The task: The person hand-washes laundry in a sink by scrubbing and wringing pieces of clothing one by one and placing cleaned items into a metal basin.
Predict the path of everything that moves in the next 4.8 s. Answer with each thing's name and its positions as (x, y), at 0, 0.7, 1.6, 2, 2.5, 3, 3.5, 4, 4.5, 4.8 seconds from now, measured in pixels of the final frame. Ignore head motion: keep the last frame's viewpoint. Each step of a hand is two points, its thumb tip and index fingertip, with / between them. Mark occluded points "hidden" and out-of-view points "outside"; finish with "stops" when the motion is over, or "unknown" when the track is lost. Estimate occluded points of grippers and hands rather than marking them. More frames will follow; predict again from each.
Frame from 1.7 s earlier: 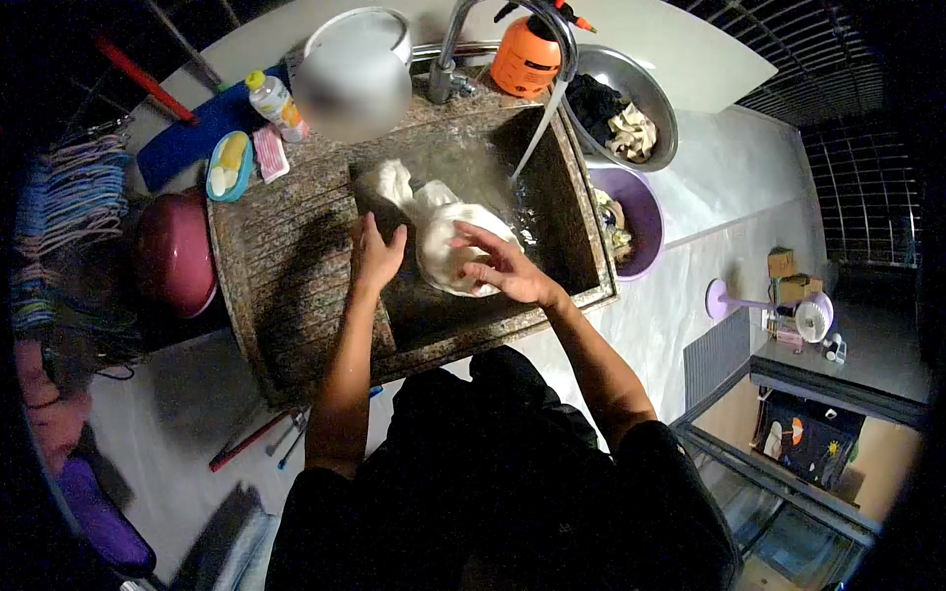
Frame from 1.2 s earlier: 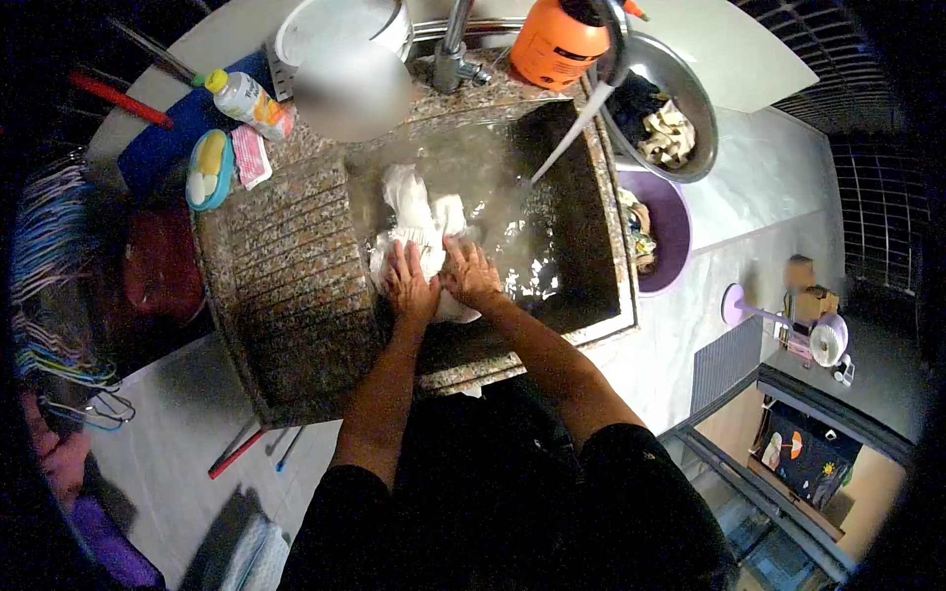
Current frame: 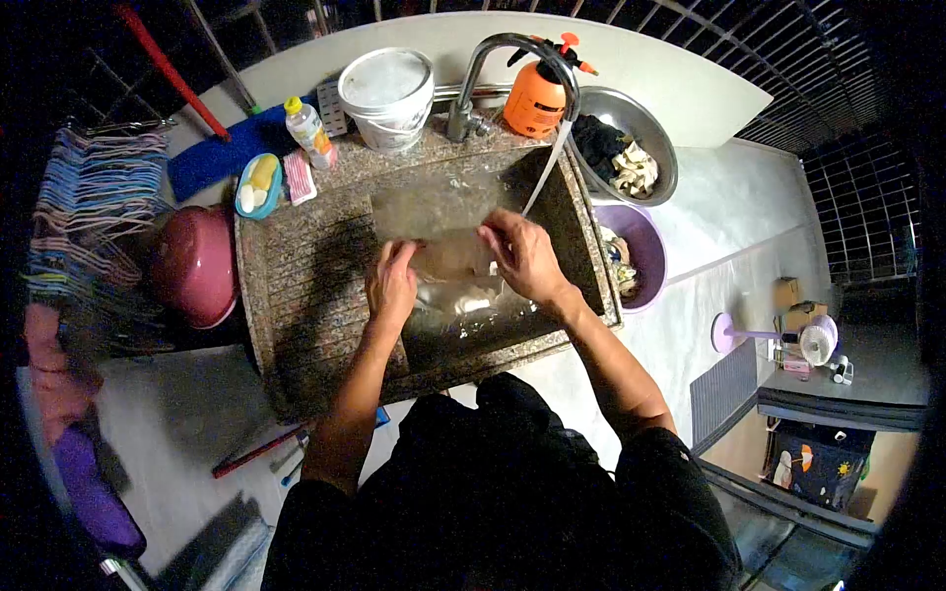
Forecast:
white shorts: (452, 266) (421, 238) (439, 217) (461, 166) (445, 240) (456, 245) (455, 243) (435, 203) (446, 103) (439, 146)
left hand: (403, 271)/(410, 247) (412, 198)/(410, 195) (322, 172)/(337, 137) (163, 22)/outside (399, 266)/(412, 224) (423, 268)/(409, 259) (415, 266)/(407, 262) (426, 194)/(428, 162) (473, 234)/(429, 145) (471, 245)/(463, 235)
right hand: (486, 231)/(490, 231) (440, 264)/(447, 240) (552, 191)/(526, 177) outside (473, 227)/(472, 204) (427, 266)/(442, 247) (436, 260)/(436, 246) (446, 230)/(447, 169) (441, 11)/outside (417, 91)/(431, 38)

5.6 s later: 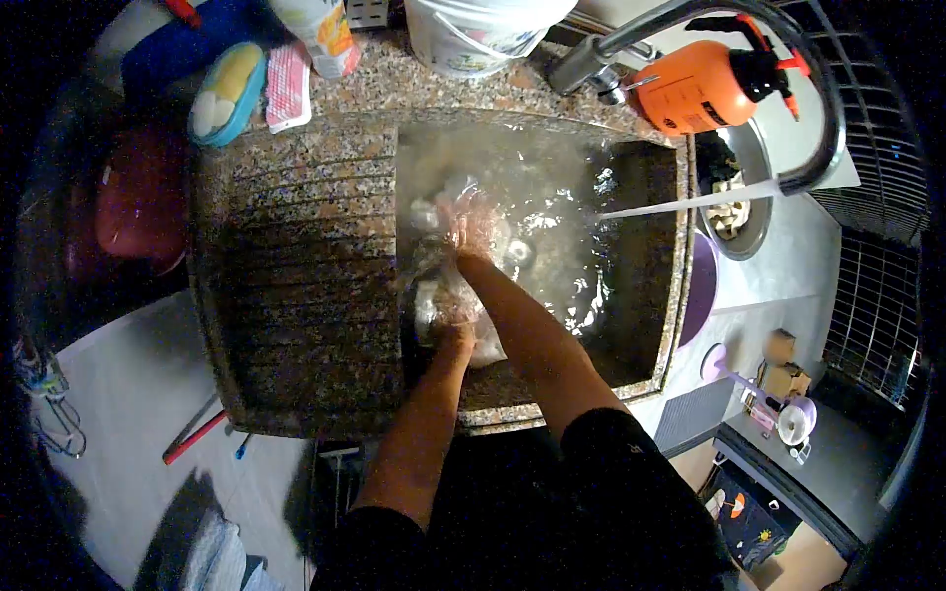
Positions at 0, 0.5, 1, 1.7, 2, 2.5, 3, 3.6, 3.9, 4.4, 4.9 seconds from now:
white shorts: (448, 269) (451, 269) (449, 280) (453, 276) (448, 280) (459, 242) (336, 312) (334, 292) (376, 305) (372, 287) (344, 298)
left hand: (466, 319)/(453, 285) (476, 288)/(463, 265) (468, 304)/(464, 289) (474, 293)/(460, 273) (470, 308)/(456, 294) (472, 306)/(464, 301) (335, 350)/(329, 343) (315, 272)/(306, 259) (315, 303)/(306, 290) (307, 274)/(311, 278) (271, 349)/(256, 345)
right hand: (429, 231)/(439, 201) (454, 270)/(468, 197) (433, 219)/(440, 185) (446, 310)/(451, 244) (430, 233)/(435, 201) (478, 153)/(470, 153) (352, 310)/(346, 263) (335, 285)/(335, 264) (326, 300)/(330, 278) (415, 319)/(432, 267) (409, 219)/(412, 190)

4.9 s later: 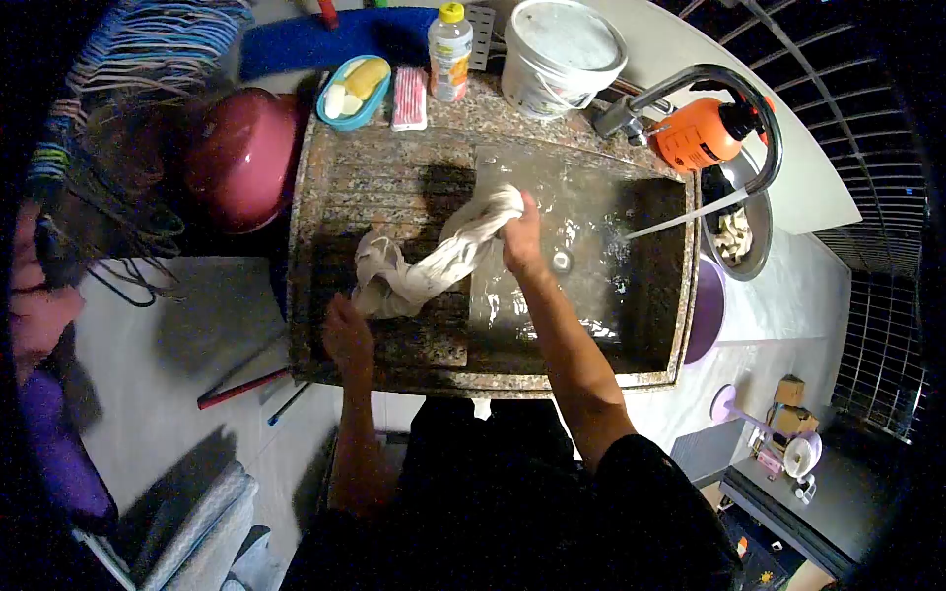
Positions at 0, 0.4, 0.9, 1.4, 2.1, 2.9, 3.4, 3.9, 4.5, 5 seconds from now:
white shorts: (432, 266) (377, 276) (368, 267) (370, 256) (388, 240) (431, 235) (537, 235) (532, 232) (544, 239) (454, 231)
left hand: (353, 304)/(337, 300) (411, 262)/(405, 236) (396, 272)/(391, 252) (401, 238)/(394, 236) (378, 220)/(370, 220) (390, 233)/(375, 231) (530, 246)/(520, 229) (532, 250)/(508, 225) (529, 245)/(514, 233) (410, 178)/(452, 168)
right hand: (494, 211)/(496, 192) (420, 290)/(405, 264) (415, 264)/(418, 253) (411, 237)/(416, 230) (374, 211)/(388, 220) (479, 209)/(462, 206) (548, 240)/(564, 208) (546, 256)/(538, 225) (568, 248)/(565, 217) (502, 241)/(475, 248)

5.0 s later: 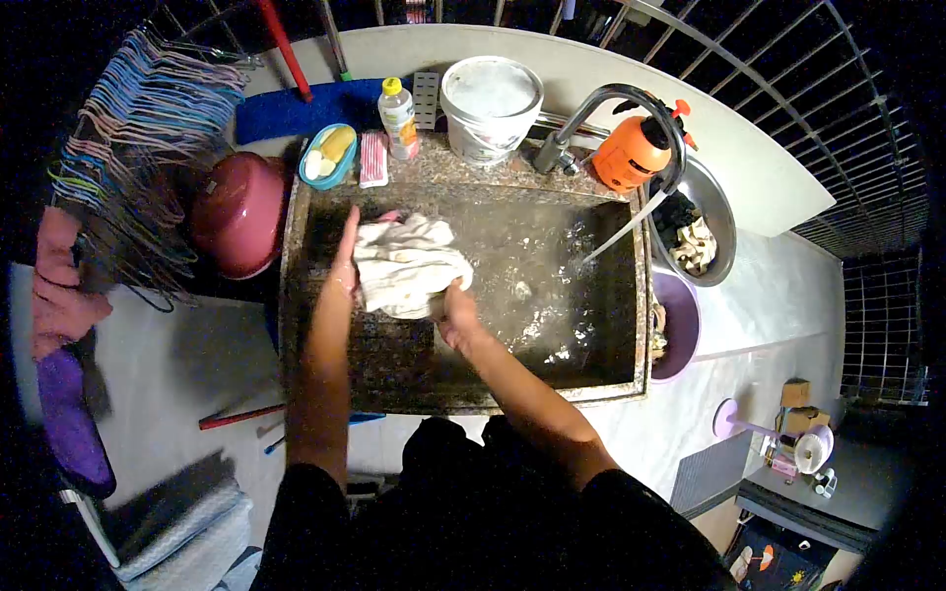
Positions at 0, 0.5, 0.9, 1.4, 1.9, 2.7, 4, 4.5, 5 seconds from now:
white shorts: (408, 266) (381, 302) (371, 295) (388, 298) (381, 295) (381, 295) (484, 290) (483, 296) (584, 284)
left hand: (362, 222)/(399, 213) (354, 309)/(348, 297) (351, 287)/(346, 280) (362, 296)/(356, 289) (357, 285)/(346, 272) (368, 294)/(350, 276) (489, 316)/(468, 279) (503, 297)/(520, 257) (582, 297)/(610, 269)
right hand: (455, 274)/(434, 283) (371, 326)/(366, 296) (367, 294)/(369, 274) (367, 293)/(374, 287) (419, 283)/(424, 253) (574, 151)/(600, 145) (496, 268)/(517, 253) (506, 339)/(495, 325) (639, 278)/(648, 271)

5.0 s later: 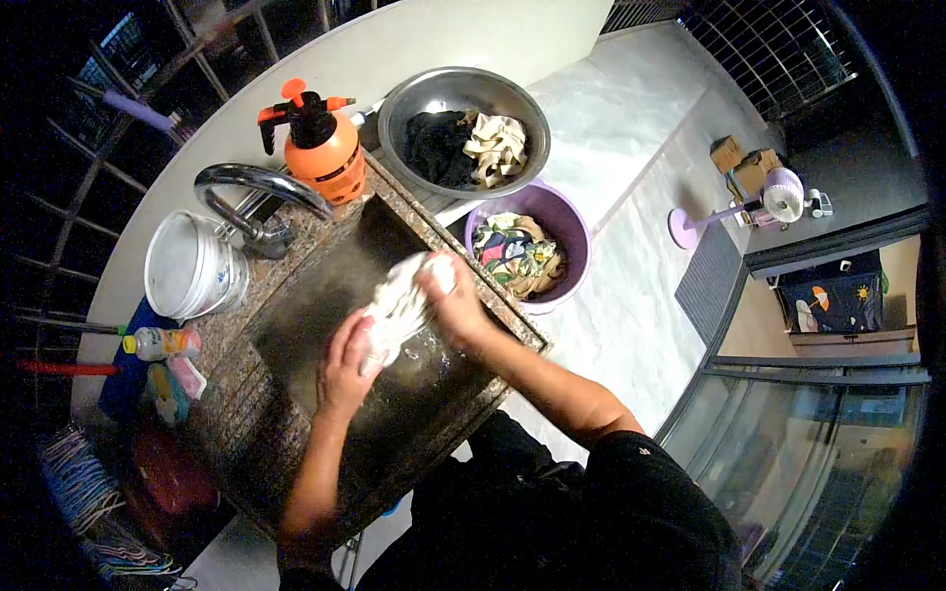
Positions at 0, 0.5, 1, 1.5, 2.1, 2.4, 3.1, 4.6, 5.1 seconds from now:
white shorts: (399, 307) (470, 153) stops
dark multicolored garment: (507, 251) (507, 251) (505, 254) (579, 192) (353, 364) (338, 370) (337, 373) (272, 478) (280, 469)
left hand: (378, 354)/(368, 318) (417, 316)/(424, 304) (448, 386)/(450, 378) (426, 381)/(431, 373) (318, 366)/(333, 357) (331, 387)/(304, 379) (327, 372)/(308, 367) (275, 489)/(263, 480) (285, 493)/(275, 487)
right hand: (417, 280)/(427, 257) (551, 162)/(558, 155) (490, 271)/(499, 251) (598, 195)/(598, 182) (383, 390)/(366, 367) (340, 392)/(321, 367) (334, 380)/(337, 353) (282, 481)/(267, 470) (300, 486)/(287, 474)

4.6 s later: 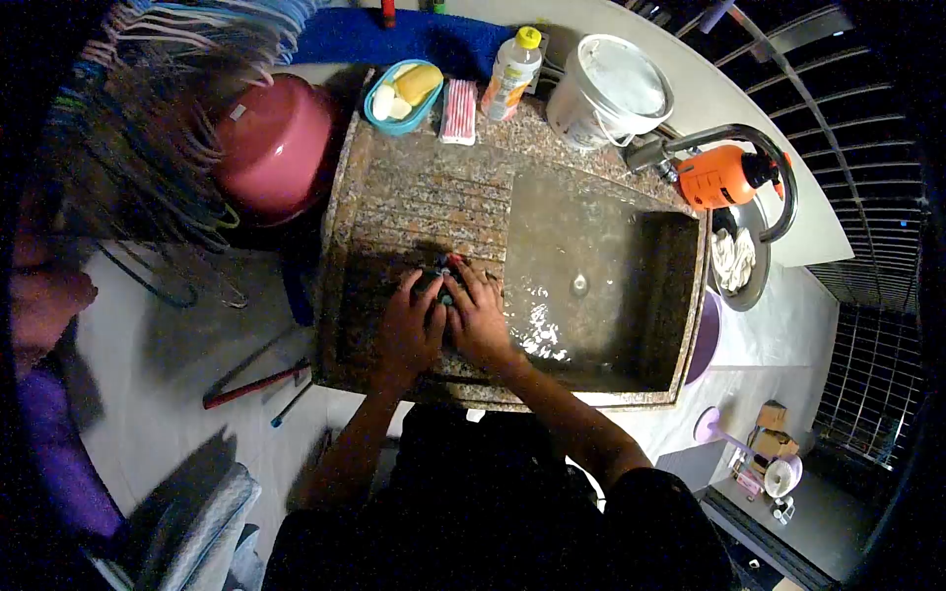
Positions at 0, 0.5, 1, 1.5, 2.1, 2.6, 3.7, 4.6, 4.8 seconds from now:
dark multicolored garment: (445, 285) (460, 286) (508, 262) (538, 261) (564, 279) (674, 313) (686, 339) (682, 290) (638, 289)
left hand: (441, 299)/(436, 277) (445, 312)/(440, 296) (499, 227)/(486, 222) (519, 284)/(515, 266) (515, 312)/(512, 305) (652, 277)/(651, 268) (690, 276)/(686, 245) (631, 248)/(644, 212) (537, 235)/(529, 228)
right hand: (455, 299)/(452, 275) (455, 319)/(456, 296) (527, 235)/(528, 230) (564, 275)/(571, 268) (619, 282)/(610, 263) (741, 318)/(752, 292) (749, 283)/(766, 273) (746, 284)/(755, 268) (691, 270)/(697, 266)

